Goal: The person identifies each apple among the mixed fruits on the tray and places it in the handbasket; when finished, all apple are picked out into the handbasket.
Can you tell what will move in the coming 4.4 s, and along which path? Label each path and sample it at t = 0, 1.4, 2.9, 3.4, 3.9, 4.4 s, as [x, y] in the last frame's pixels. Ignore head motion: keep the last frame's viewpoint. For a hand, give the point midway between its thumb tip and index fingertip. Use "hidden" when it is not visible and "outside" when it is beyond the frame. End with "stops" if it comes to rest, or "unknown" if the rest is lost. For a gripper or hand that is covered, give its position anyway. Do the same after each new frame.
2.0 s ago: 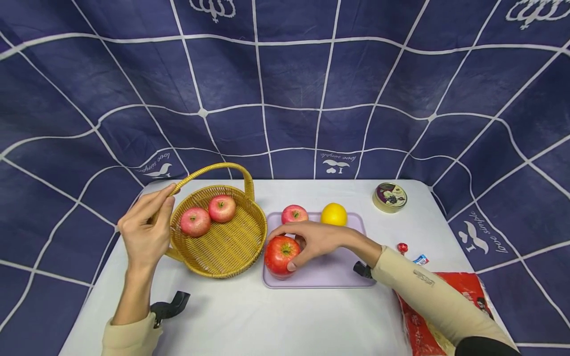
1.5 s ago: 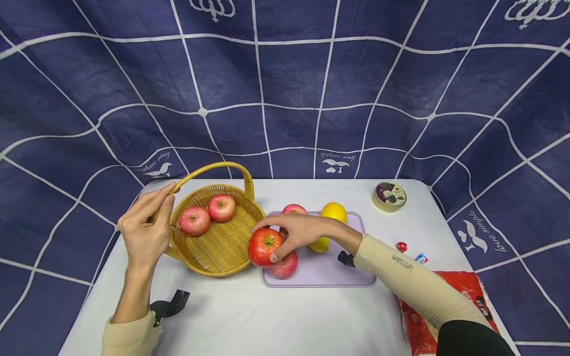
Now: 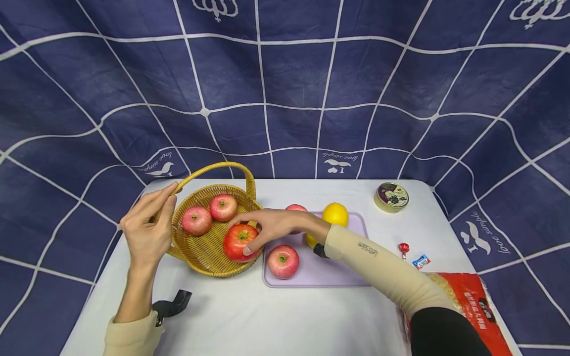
large dark red apple: [241, 242] [226, 245] [206, 245] stops
right hand: [230, 244] [212, 249] [198, 243] [200, 239] [222, 231] [263, 225]

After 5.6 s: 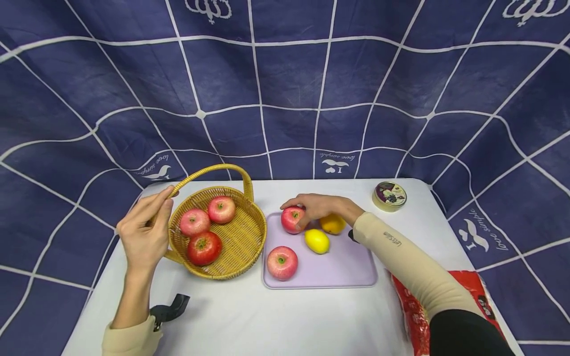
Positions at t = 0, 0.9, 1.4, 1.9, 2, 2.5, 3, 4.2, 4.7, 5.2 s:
pink apple: [293, 220] [292, 220] [292, 220] [292, 220] [292, 220] [290, 218] [283, 218] [255, 227] [245, 237] [237, 249]
right hand: [287, 220] [284, 222] [285, 222] [284, 222] [285, 221] [282, 220] [273, 218] [243, 230] [231, 242] [225, 256]

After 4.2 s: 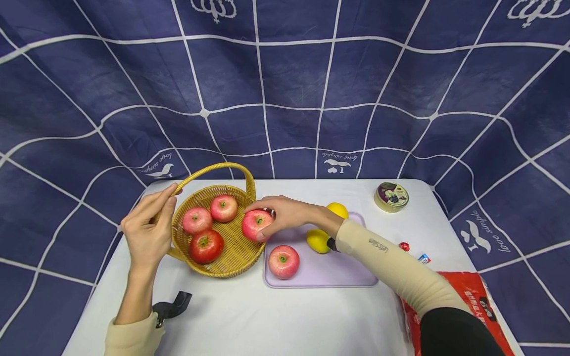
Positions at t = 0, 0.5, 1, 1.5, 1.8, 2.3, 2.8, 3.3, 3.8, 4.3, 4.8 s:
pink apple: [257, 225] [247, 235] [240, 247] [239, 248] [237, 251] [231, 256] [224, 256] stops
right hand: [246, 228] [234, 240] [227, 254] [227, 251] [228, 250] [222, 254] [214, 255] [213, 254] [234, 239] [273, 249] [272, 268]

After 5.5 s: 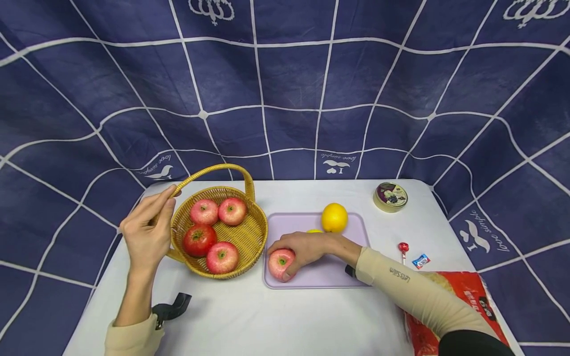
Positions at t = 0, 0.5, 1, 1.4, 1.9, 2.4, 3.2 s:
pink apple: [282, 264] [282, 265] [280, 257] [273, 251] [260, 243] [250, 237] [247, 238]
right hand: [271, 271] [270, 272] [269, 264] [262, 256] [248, 247] [236, 240] [237, 244]

